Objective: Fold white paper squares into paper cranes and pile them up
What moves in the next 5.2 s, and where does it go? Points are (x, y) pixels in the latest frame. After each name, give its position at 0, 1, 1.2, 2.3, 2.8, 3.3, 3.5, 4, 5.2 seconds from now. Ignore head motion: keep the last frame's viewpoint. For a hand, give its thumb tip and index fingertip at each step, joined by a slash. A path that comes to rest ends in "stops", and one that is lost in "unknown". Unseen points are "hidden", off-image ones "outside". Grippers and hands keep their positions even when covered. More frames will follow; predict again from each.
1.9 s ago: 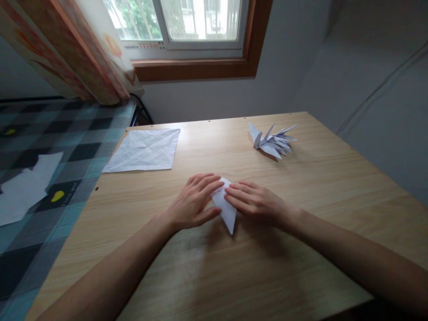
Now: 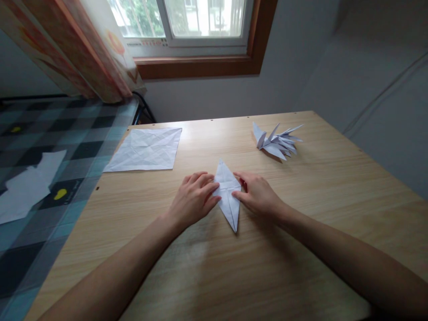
partly folded white paper crane: (227, 193) (222, 198) (226, 192) (227, 192) (227, 192) (227, 190) (228, 185) (223, 191) (226, 185)
left hand: (219, 197)/(219, 187) (207, 186)/(215, 183) (209, 189)/(217, 188) (213, 189)/(214, 192) (226, 206)/(219, 196) (225, 205)/(223, 199) (227, 207)/(227, 197) (214, 191)/(217, 185) (224, 203)/(216, 183)
right hand: (234, 192)/(230, 178) (239, 188)/(231, 194) (238, 186)/(234, 193) (239, 183)/(234, 185) (236, 191)/(235, 194) (230, 199)/(218, 188) (227, 199)/(224, 183) (218, 210)/(217, 184) (236, 196)/(233, 185)

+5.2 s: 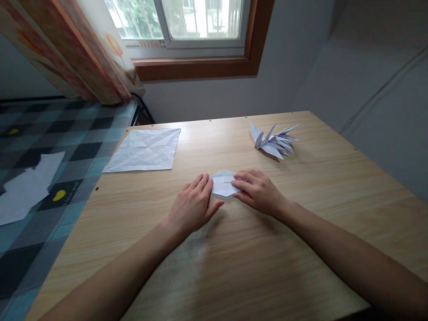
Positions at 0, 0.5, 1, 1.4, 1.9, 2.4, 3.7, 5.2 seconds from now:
partly folded white paper crane: (223, 184) (224, 185) (223, 184) (225, 186) (226, 187) (223, 187) (225, 188) (222, 195)
left hand: (222, 202)/(214, 182) (217, 191)/(215, 194) (215, 195)/(223, 191) (220, 199)/(222, 192) (221, 201)/(224, 193) (221, 201)/(226, 192) (223, 204)/(224, 193) (218, 199)/(216, 196)
right hand: (233, 194)/(231, 185) (230, 188)/(233, 192) (230, 192)/(228, 193) (235, 187)/(231, 188) (232, 185)/(224, 180) (228, 193)/(217, 186) (231, 200)/(231, 201) (230, 196)/(229, 199)

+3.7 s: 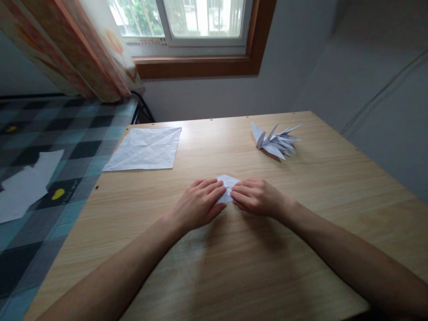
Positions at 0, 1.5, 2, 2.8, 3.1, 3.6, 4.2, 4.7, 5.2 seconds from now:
partly folded white paper crane: (227, 188) (225, 195) (225, 201) (225, 192) stops
left hand: (225, 204)/(226, 193) (221, 199)/(219, 196) (219, 192)/(216, 191) (222, 198)/(222, 199) (227, 208)/(224, 201) (223, 200)/(221, 202) (223, 199)/(220, 202) (223, 199)/(221, 201) (223, 199)/(223, 199)
right hand: (233, 200)/(233, 201) (233, 196)/(231, 199) (230, 191)/(243, 202) (226, 207)/(230, 205) (226, 212)/(233, 203) (228, 199)/(234, 201) (228, 200)/(235, 201) (228, 199)/(235, 200) (228, 198)/(233, 197)

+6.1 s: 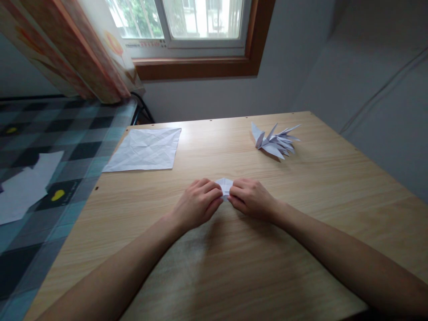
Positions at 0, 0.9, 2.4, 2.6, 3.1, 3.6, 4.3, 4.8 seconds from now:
left hand: (222, 199)/(222, 200) (219, 200)/(225, 199) (217, 187)/(210, 173) (223, 190)/(221, 184) (224, 192)/(221, 199) (221, 190)/(216, 185) (224, 193)/(220, 199) (222, 191)/(221, 193)
right hand: (229, 196)/(233, 200) (232, 192)/(225, 182) (228, 186)/(232, 186) (224, 188)/(232, 187) (224, 188)/(230, 191) (223, 190)/(228, 186) (226, 187)/(233, 179) (227, 189)/(229, 188)

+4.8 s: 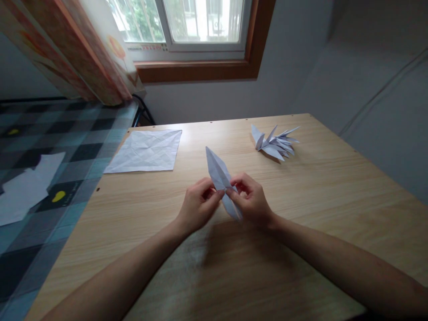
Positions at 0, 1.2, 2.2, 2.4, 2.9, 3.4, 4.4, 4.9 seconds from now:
partly folded white paper crane: (223, 184) (215, 180) (215, 183) (219, 189) (221, 194) (221, 195) (217, 197) (218, 197)
left hand: (223, 192)/(222, 194) (214, 186)/(215, 192) (222, 191)/(221, 192) (223, 192)/(225, 194) (224, 193)/(224, 198) (222, 191)/(219, 202) (219, 188)/(216, 201) (220, 188)/(218, 201)
right hand: (227, 190)/(229, 189) (223, 204)/(212, 197) (230, 197)/(221, 189) (230, 194)/(225, 186) (228, 192)/(227, 193) (228, 192)/(225, 192) (226, 194)/(225, 199) (225, 196)/(230, 203)

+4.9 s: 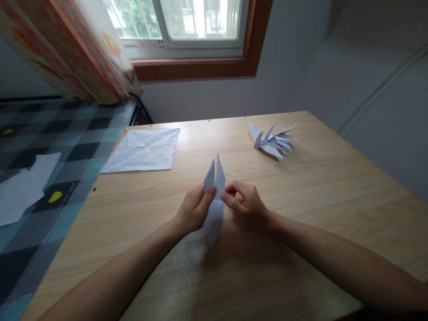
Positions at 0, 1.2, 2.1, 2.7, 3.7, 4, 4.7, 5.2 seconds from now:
partly folded white paper crane: (215, 196) (213, 189) (216, 184) (219, 186) (226, 189) (219, 181) (215, 187) (220, 176)
left hand: (217, 187)/(216, 200) (214, 184)/(196, 186) (209, 189)/(210, 173) (214, 191)/(216, 178) (219, 190)/(219, 190) (224, 196)/(222, 190) (215, 184)/(208, 176) (216, 190)/(216, 179)
right hand: (222, 195)/(228, 202) (219, 201)/(220, 179) (229, 190)/(219, 177) (229, 189)/(221, 181) (224, 187)/(232, 188) (217, 202)/(223, 190) (223, 198)/(221, 181) (225, 188)/(227, 191)

